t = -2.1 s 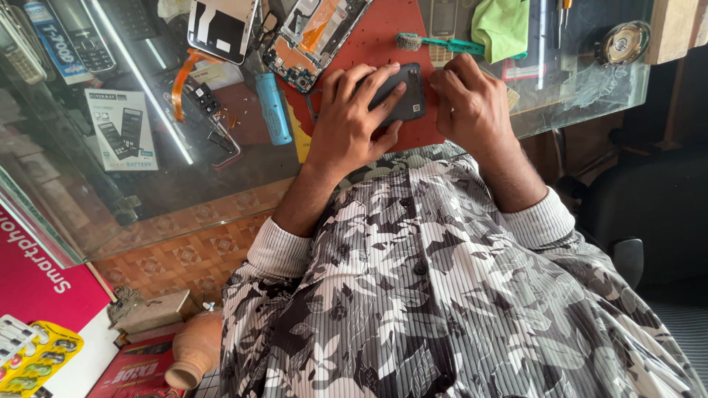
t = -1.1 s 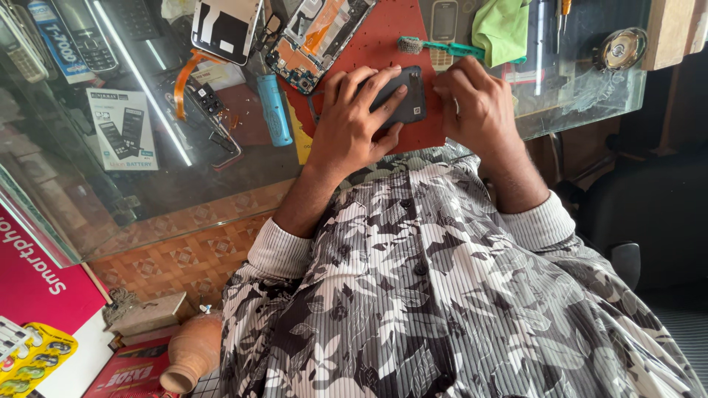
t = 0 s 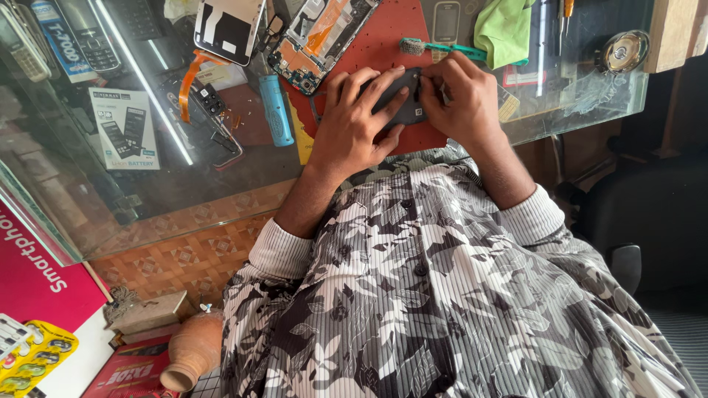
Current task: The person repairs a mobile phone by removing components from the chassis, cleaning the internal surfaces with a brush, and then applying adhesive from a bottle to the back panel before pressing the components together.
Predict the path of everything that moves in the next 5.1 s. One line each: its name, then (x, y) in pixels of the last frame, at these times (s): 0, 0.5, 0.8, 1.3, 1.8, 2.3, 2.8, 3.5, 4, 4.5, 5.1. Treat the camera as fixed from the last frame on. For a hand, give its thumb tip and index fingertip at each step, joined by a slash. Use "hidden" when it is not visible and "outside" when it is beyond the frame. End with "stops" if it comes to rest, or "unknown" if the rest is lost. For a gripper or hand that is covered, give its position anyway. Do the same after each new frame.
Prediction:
green toothbrush: (456, 49) (456, 49) (456, 49) (456, 49) (463, 36) (461, 68) (455, 133) (444, 93) (454, 85) (479, 99) (471, 104)
left hand: (399, 125)/(402, 96) (398, 125)/(401, 93) (398, 125)/(402, 92) (397, 125)/(399, 94) (398, 124)/(400, 92) (401, 122)/(401, 85) (402, 121)/(402, 86) (402, 116)/(399, 82) (409, 116)/(397, 83) (412, 138)/(420, 111) (420, 141)/(399, 118)
right hand: (428, 78)/(432, 74) (426, 71)/(435, 72) (425, 70)/(434, 71) (439, 56)/(442, 58) (474, 42)/(472, 34) (467, 90)/(465, 61) (461, 149)/(442, 122) (445, 115)/(428, 75) (455, 105)/(441, 72) (485, 119)/(471, 89) (478, 123)/(455, 98)

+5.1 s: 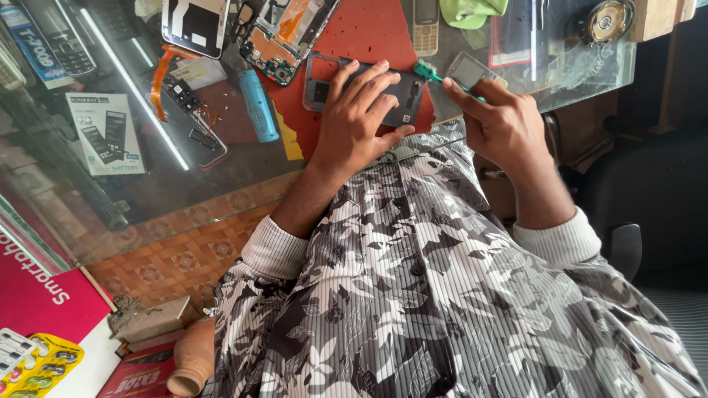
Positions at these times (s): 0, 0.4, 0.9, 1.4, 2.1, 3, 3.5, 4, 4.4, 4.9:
grey phone back panel: (364, 92) (365, 92) (369, 96) (370, 97) (371, 98) (377, 102) (377, 101) (373, 92) (373, 90) (378, 95)
green toothbrush: (462, 90) (446, 95) (442, 35) (449, 36) stops
light green cloth: (472, 11) (472, 11) (472, 11) outside outside outside outside outside outside outside
small metal blade: hidden hidden hidden hidden hidden hidden hidden hidden (497, 50) (438, 97)
left hand: (413, 130)/(390, 108) (417, 131)/(392, 94) (417, 135)/(391, 92) (416, 137)/(397, 96) (418, 136)/(397, 96) (416, 130)/(399, 95) (418, 129)/(401, 89) (417, 128)/(402, 90) (420, 121)/(401, 76) (422, 124)/(398, 76)
right hand: (471, 109)/(447, 84) (456, 110)/(432, 87) (458, 51)/(458, 18) outside outside outside (450, 7)/outside outside (470, 19)/(481, 25) (426, 79)/(435, 72)

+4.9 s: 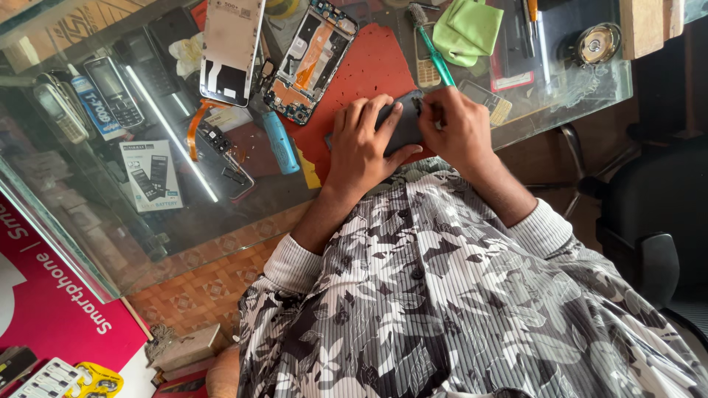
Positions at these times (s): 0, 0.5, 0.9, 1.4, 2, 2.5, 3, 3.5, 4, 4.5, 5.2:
grey phone back panel: (378, 125) (380, 126) (380, 127) (385, 130) (384, 132) (386, 135) (386, 135) (388, 136) (383, 129) stops
right hand: (423, 106)/(430, 100) (421, 105)/(431, 105) (419, 110)/(429, 108) (415, 116)/(425, 112) (407, 120)/(420, 114) (410, 120)/(424, 115) (416, 112)/(429, 108) (420, 110)/(430, 105) (425, 102)/(434, 101) (428, 101)/(436, 103) (430, 99)/(436, 95)

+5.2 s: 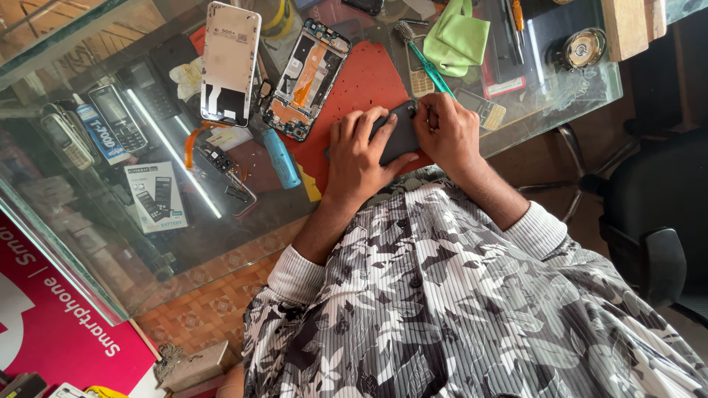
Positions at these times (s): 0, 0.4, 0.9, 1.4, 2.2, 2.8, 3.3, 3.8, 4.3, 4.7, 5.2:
grey phone back panel: (377, 137) (378, 136) (378, 136) (378, 135) (362, 138) (355, 142) stops
small metal blade: hidden hidden hidden hidden (408, 127) (421, 135) (422, 136) (416, 132) (410, 128) (405, 125) hidden
left hand: (414, 156)/(392, 119) (415, 155)/(392, 119) (415, 155)/(391, 118) (414, 154)/(391, 117) (363, 156)/(369, 137) (363, 149)/(370, 138) (363, 148)/(370, 138) (363, 148)/(370, 139) (363, 147)/(370, 138) (364, 147)/(370, 138) (364, 159)/(370, 149)
right hand: (421, 108)/(426, 104) (419, 109)/(425, 107) (420, 108)/(425, 105) (418, 106)/(424, 105) (416, 127)/(418, 125) (414, 126)/(419, 124) (414, 126)/(418, 123) (413, 127)/(416, 123) (415, 127)/(419, 124) (414, 125)/(416, 122) (405, 130)/(408, 126)

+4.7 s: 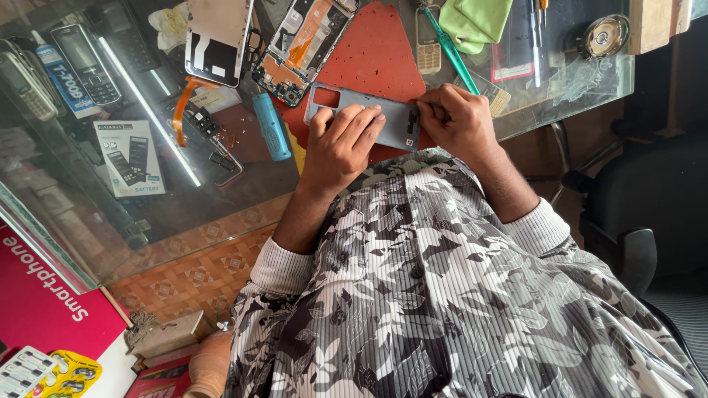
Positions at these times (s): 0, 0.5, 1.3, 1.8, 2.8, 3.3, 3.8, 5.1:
left hand: (370, 124)/(378, 115) (368, 137)/(377, 127) (363, 147)/(373, 135) (360, 150)/(370, 136) (357, 152)/(363, 140) (361, 152)/(361, 140) (364, 154)/(362, 140) (354, 145)/(362, 144)
right hand: (424, 106)/(426, 102) (415, 110)/(418, 106) (394, 107)/(399, 107) (400, 111)/(396, 106) (416, 133)/(405, 132) (422, 138)/(410, 133) (424, 140)/(411, 135) (409, 103)/(405, 102)

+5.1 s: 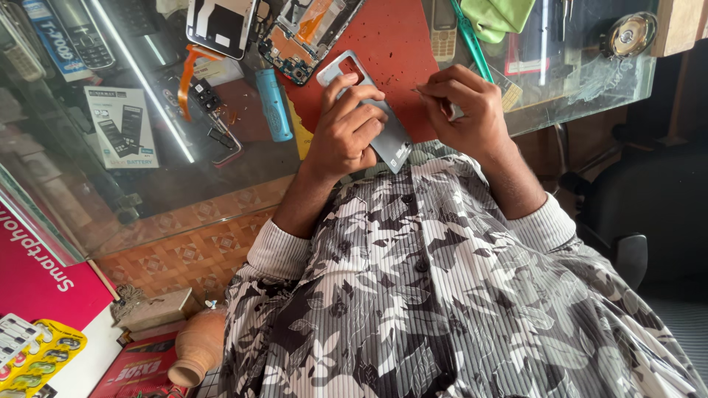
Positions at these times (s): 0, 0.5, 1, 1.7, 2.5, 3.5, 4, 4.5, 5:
grey phone back panel: (365, 111) (358, 109) (357, 105) (357, 103) (358, 104) (360, 103) (359, 102) (371, 105) (385, 93)
left hand: (365, 131)/(374, 130) (358, 132)/(362, 124) (355, 129)/(358, 124) (355, 128)/(361, 121) (357, 129)/(362, 121) (361, 131)/(364, 120) (360, 128)/(364, 121) (377, 120)/(371, 112) (345, 79)/(348, 55)
right hand: (426, 91)/(422, 89) (402, 78)/(397, 74) (406, 105)/(389, 96) (419, 132)/(406, 128) (417, 129)/(405, 125) (428, 141)/(412, 132) (417, 130)/(410, 127) (422, 93)/(423, 88) (421, 80)/(420, 75)

